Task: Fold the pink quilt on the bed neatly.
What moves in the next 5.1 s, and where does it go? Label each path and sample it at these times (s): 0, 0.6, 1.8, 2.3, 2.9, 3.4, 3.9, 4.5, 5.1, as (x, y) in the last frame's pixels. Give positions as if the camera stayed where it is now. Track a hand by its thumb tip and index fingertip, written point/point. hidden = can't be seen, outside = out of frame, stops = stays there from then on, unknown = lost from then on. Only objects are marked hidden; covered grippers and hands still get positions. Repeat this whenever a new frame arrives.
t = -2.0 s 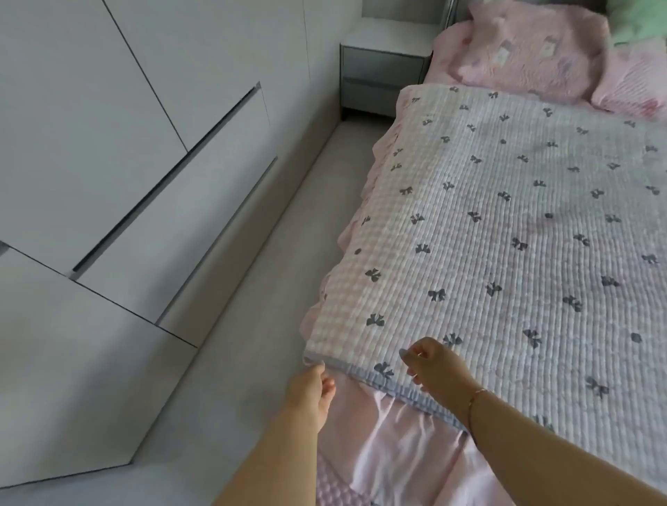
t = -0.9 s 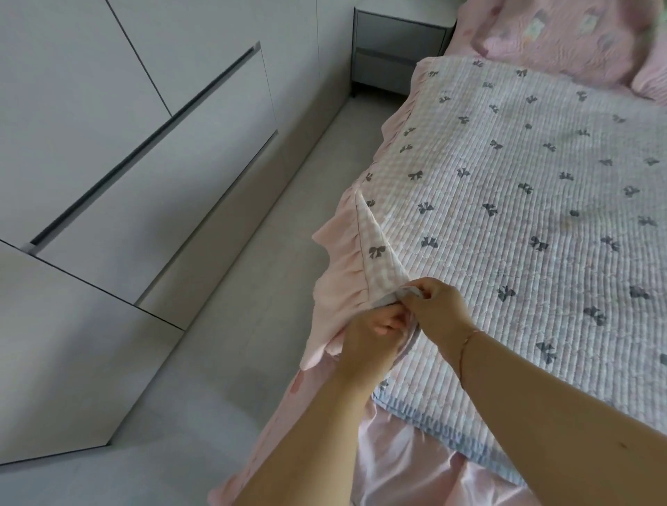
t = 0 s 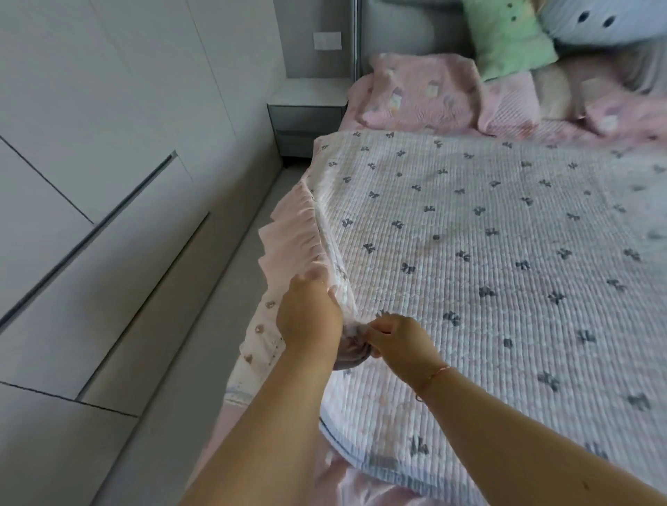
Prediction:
pink checked quilt with bows and ruffles: (490, 276) (641, 286) outside outside outside outside hidden hidden outside
left hand: (325, 279)/(324, 269) (449, 315)/(442, 324) outside outside unknown
right hand: (359, 326)/(365, 348) (468, 293)/(491, 324) outside outside outside outside outside outside outside

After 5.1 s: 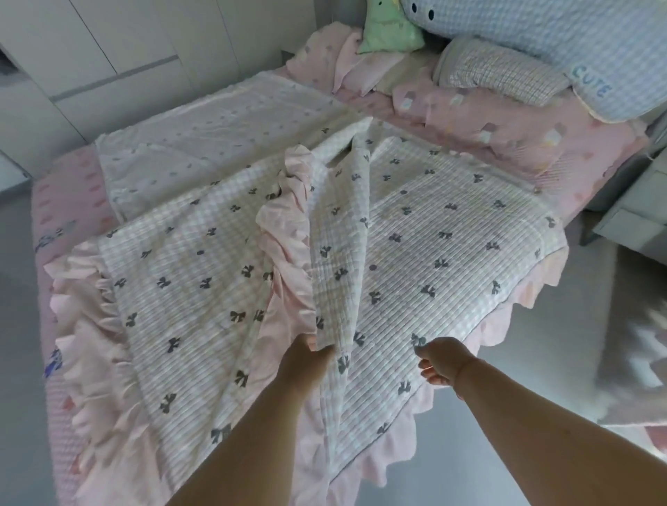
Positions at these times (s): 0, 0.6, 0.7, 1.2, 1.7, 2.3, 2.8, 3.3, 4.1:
pink checked quilt with bows and ruffles: (318, 282) (319, 236) (318, 237) (338, 212) (360, 219) (363, 228) (377, 204) (376, 212) (406, 186)
left hand: (336, 342)/(319, 334) (322, 272)/(304, 265) (326, 267)/(292, 260) (368, 227)/(359, 229) (458, 257)/(449, 259) (405, 229)/(394, 250) (486, 216)/(482, 214) (478, 217)/(480, 212) (519, 188)/(510, 194)
right hand: (417, 351)/(421, 362) (364, 246)/(368, 248) (364, 242)/(368, 244) (380, 217)/(383, 220) (396, 233)/(408, 221) (427, 230)/(431, 241) (423, 169)/(426, 177) (446, 187)/(452, 202) (496, 170)/(497, 197)

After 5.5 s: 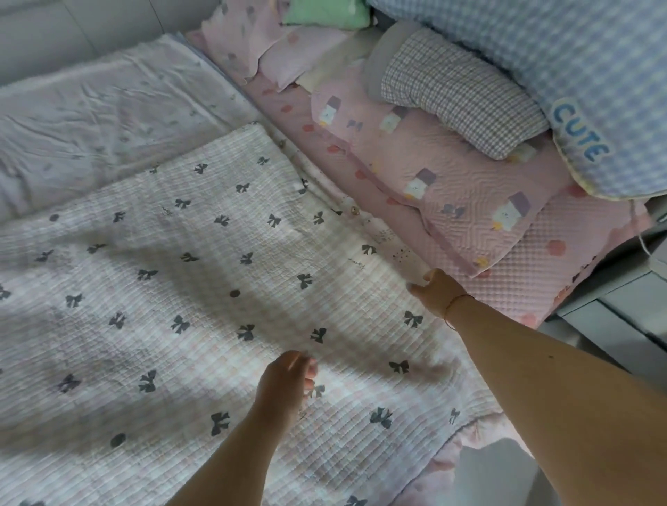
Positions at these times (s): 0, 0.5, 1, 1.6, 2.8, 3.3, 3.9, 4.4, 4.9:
pink checked quilt with bows and ruffles: (229, 323) (223, 296) (199, 338) (120, 424) outside outside outside outside outside
left hand: (305, 356)/(316, 366) (295, 308)/(304, 316) (266, 343)/(265, 337) outside outside outside outside outside outside
right hand: (406, 283)/(427, 274) (371, 230)/(377, 230) (363, 258)/(390, 251) (170, 472)/(196, 430) outside outside outside outside outside

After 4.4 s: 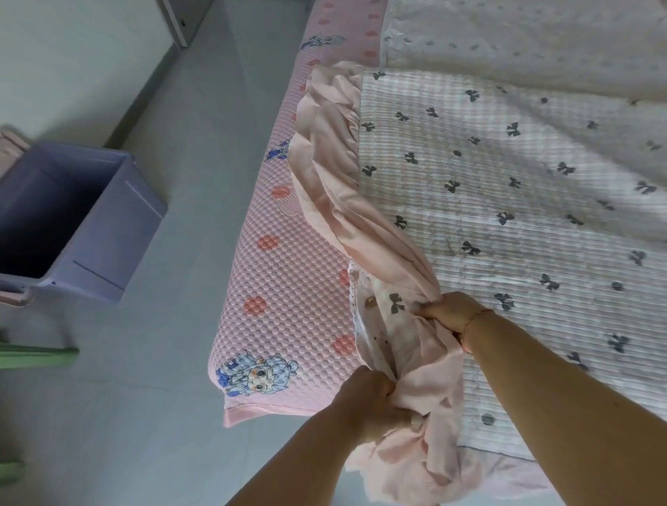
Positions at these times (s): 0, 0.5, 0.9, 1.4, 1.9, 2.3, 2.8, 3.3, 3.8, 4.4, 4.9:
pink checked quilt with bows and ruffles: (490, 250) (536, 262) (579, 263) (560, 252) (544, 243) (519, 201) (509, 176) (498, 184) (500, 187) (497, 202) (500, 191)
left hand: (422, 419)/(398, 409) (441, 363)/(426, 378) (479, 348)/(485, 340) unknown
right hand: (406, 312)/(416, 316) (456, 298)/(451, 329) (549, 395)/(532, 416) unknown

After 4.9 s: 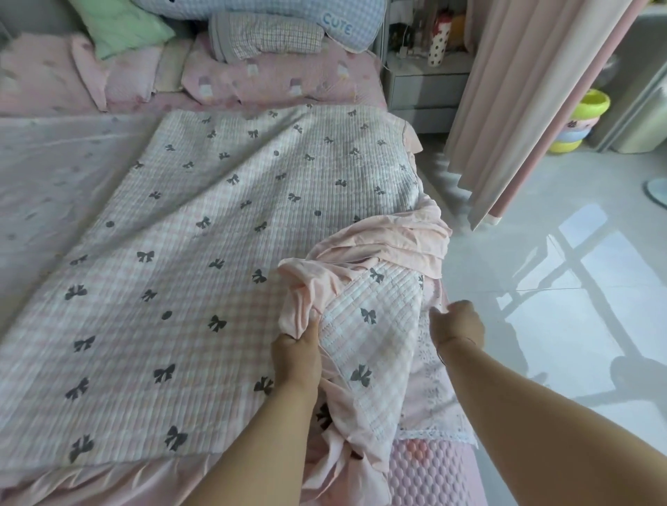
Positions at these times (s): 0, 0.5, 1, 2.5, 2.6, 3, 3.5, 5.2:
pink checked quilt with bows and ruffles: (250, 282) (213, 287) (114, 282) (134, 296) (134, 297) (139, 322) (99, 329) (136, 273)
left hand: (313, 309)/(320, 335) (235, 297)/(246, 324) outside (4, 404)/outside outside unknown
right hand: (439, 312)/(452, 313) (308, 243)/(304, 243) (99, 286)/(123, 283) (203, 358)/(230, 371) (202, 360)/(229, 375) (193, 429)/(242, 438) (190, 366)/(248, 376) (182, 234)/(194, 250)

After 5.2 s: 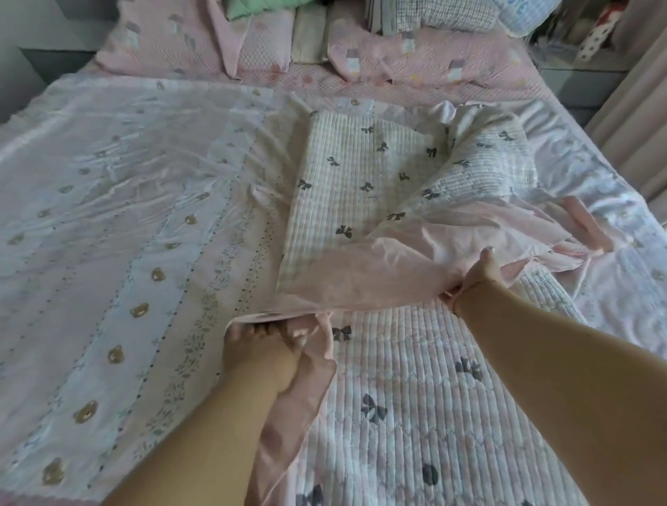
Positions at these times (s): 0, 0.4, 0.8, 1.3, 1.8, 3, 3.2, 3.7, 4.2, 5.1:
pink checked quilt with bows and ruffles: (417, 287) (409, 267) (402, 259) (414, 257) (409, 258) (423, 237) (421, 232) (399, 254) (414, 283) (419, 297)
left hand: (297, 328)/(272, 313) (383, 305)/(373, 262) (382, 309)/(349, 285) (374, 275)/(346, 258) (347, 230)/(346, 222) (404, 184)/(406, 208) (376, 132)/(378, 143) (371, 268)/(357, 249) (351, 259)/(321, 257) (399, 293)/(390, 256)
right hand: (484, 242)/(463, 261) (451, 217)/(441, 227) unknown

